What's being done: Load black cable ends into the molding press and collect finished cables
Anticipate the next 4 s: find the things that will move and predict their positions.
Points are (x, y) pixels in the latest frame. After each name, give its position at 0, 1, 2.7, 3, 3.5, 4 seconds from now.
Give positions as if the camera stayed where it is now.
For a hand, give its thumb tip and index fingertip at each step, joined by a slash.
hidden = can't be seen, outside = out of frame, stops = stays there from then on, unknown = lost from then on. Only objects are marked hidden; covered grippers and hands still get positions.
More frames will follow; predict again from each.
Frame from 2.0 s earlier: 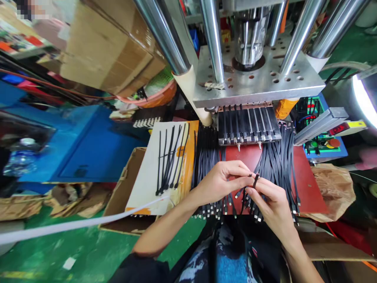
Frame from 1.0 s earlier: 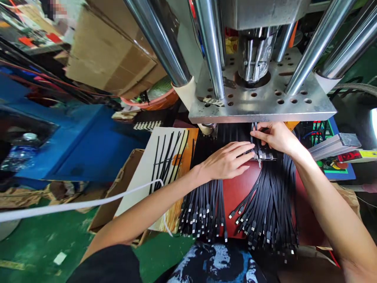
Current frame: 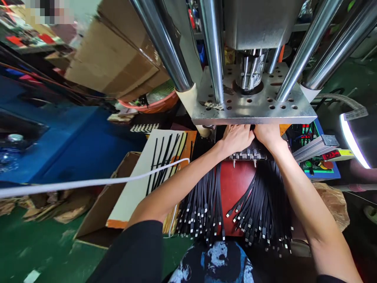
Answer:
pair of flat black cables: hidden (239, 209) (266, 151) (264, 144) (267, 142) (266, 141)
left hand: (251, 130)/(248, 127) (239, 202)/(236, 210) (261, 132)/(255, 141) (258, 139)/(260, 132) (263, 167)/(265, 152) (267, 150)/(264, 134)
right hand: (255, 117)/(252, 116) (247, 231)/(250, 243) unknown

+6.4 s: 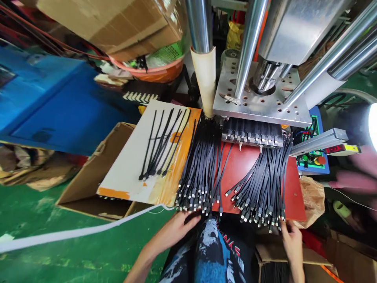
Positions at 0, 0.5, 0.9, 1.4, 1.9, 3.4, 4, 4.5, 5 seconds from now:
left hand: (198, 218)/(201, 213) (251, 206)/(254, 187) (250, 211)/(255, 190) (256, 225)/(266, 195) (251, 221)/(265, 198) (252, 223)/(263, 203) (251, 219)/(262, 202) (250, 218)/(259, 197) (251, 219)/(261, 198)
right hand: (281, 220)/(282, 222) (289, 192)/(286, 191) (291, 189)/(285, 188) (292, 189)/(286, 189) (294, 194)/(288, 192) (294, 194)/(288, 192) (293, 194)/(288, 192) (269, 193)/(264, 194) (261, 194)/(262, 200)

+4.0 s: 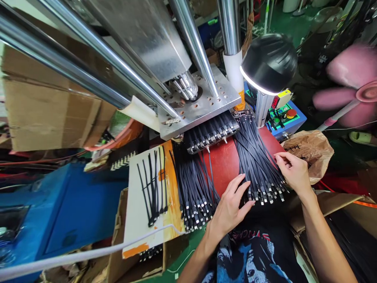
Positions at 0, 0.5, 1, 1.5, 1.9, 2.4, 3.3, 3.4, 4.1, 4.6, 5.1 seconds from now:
set of black cables joined by molding runner: (211, 132) (211, 132) (211, 132) (211, 132) (211, 132) (211, 132) (211, 132) (205, 130) (194, 135) (225, 190) (233, 204)
left hand: (252, 203)/(251, 182) (253, 202)/(249, 179) (254, 202)/(251, 180) (256, 205)/(251, 181) (261, 215)/(250, 181) (257, 212)/(250, 181) (236, 204)/(230, 179) (232, 205)/(227, 182) (172, 205)/(166, 183) (222, 225)/(247, 226) (230, 250)/(250, 255)
right hand: (277, 158)/(274, 159) (253, 172)/(251, 175) (252, 175)/(257, 180) (251, 173)/(254, 178) (251, 173)/(257, 179) (254, 165)/(258, 170) (232, 136)/(230, 132) (217, 123)/(215, 118) (205, 141)/(207, 137) (223, 171)/(226, 174) (294, 208)/(284, 207)

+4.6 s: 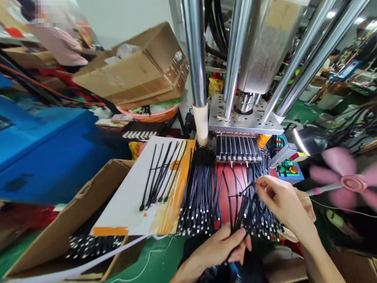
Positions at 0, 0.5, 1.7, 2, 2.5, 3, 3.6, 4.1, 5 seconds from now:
set of black cables joined by molding runner: (240, 204) (241, 221) (164, 170) stops
pair of flat black cables: hidden hidden (224, 208) (229, 245) (239, 207) (243, 197) (238, 199) (234, 171) (224, 149)
left hand: (245, 230)/(254, 245) (247, 254)/(252, 275) (184, 243)/(194, 229) (223, 234)/(229, 223) (239, 203)/(245, 209) (241, 204)/(240, 192) (244, 182)/(239, 185) (224, 142)/(223, 143) (221, 166)/(228, 157)
right hand: (259, 186)/(257, 190) (289, 252)/(277, 251) (226, 226)/(229, 227) (232, 261)/(238, 272) (248, 238)/(251, 254) (239, 196)/(240, 206) (239, 196)/(237, 198) (228, 181)/(237, 191) (228, 144)/(228, 142)

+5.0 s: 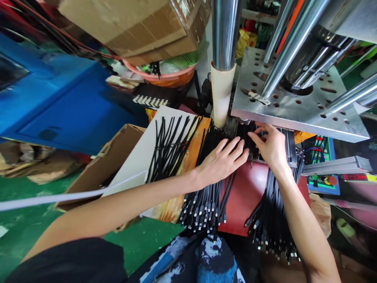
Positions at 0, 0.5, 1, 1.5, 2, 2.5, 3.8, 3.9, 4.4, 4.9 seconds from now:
pair of flat black cables: hidden hidden hidden (232, 177) (236, 201) (259, 216) (244, 181) (258, 172) (262, 142) (260, 143)
left hand: (237, 162)/(248, 153) (251, 155)/(250, 139) (251, 131)/(248, 124) (231, 193)/(228, 192) (249, 203)/(239, 212) (252, 243)/(243, 254) (256, 143)/(254, 145) (253, 134)/(251, 135) (248, 165)/(257, 157) (258, 171)/(262, 154)
right hand: (253, 136)/(253, 131) (259, 131)/(251, 123) unknown

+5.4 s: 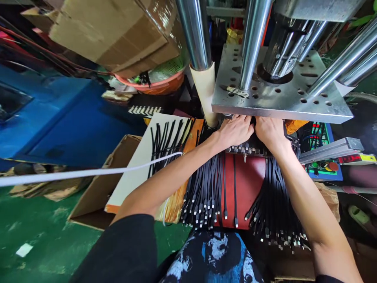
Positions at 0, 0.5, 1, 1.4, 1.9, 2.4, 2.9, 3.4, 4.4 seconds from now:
pair of flat black cables: (250, 141) (251, 134) (251, 134) (251, 134) (251, 134) (251, 134) hidden hidden hidden
pair of flat black cables: hidden (234, 187) (241, 201) (258, 203) (260, 210) (254, 209) (267, 138) (267, 135) (266, 141)
left hand: (251, 124)/(250, 119) (228, 206)/(231, 192) (251, 219)/(251, 221) (264, 232)/(267, 239) (268, 198)/(269, 192) (267, 186)/(268, 187) (249, 127)/(248, 117) (257, 157)/(262, 149) (266, 125)/(263, 120)
right hand: (258, 116)/(252, 114) (237, 209)/(239, 213) (273, 212)/(275, 220) (261, 236)/(256, 232) (256, 212)/(256, 220) (248, 212)/(249, 220) (267, 140)/(274, 149) (263, 127)/(263, 129) (272, 123)/(265, 118)

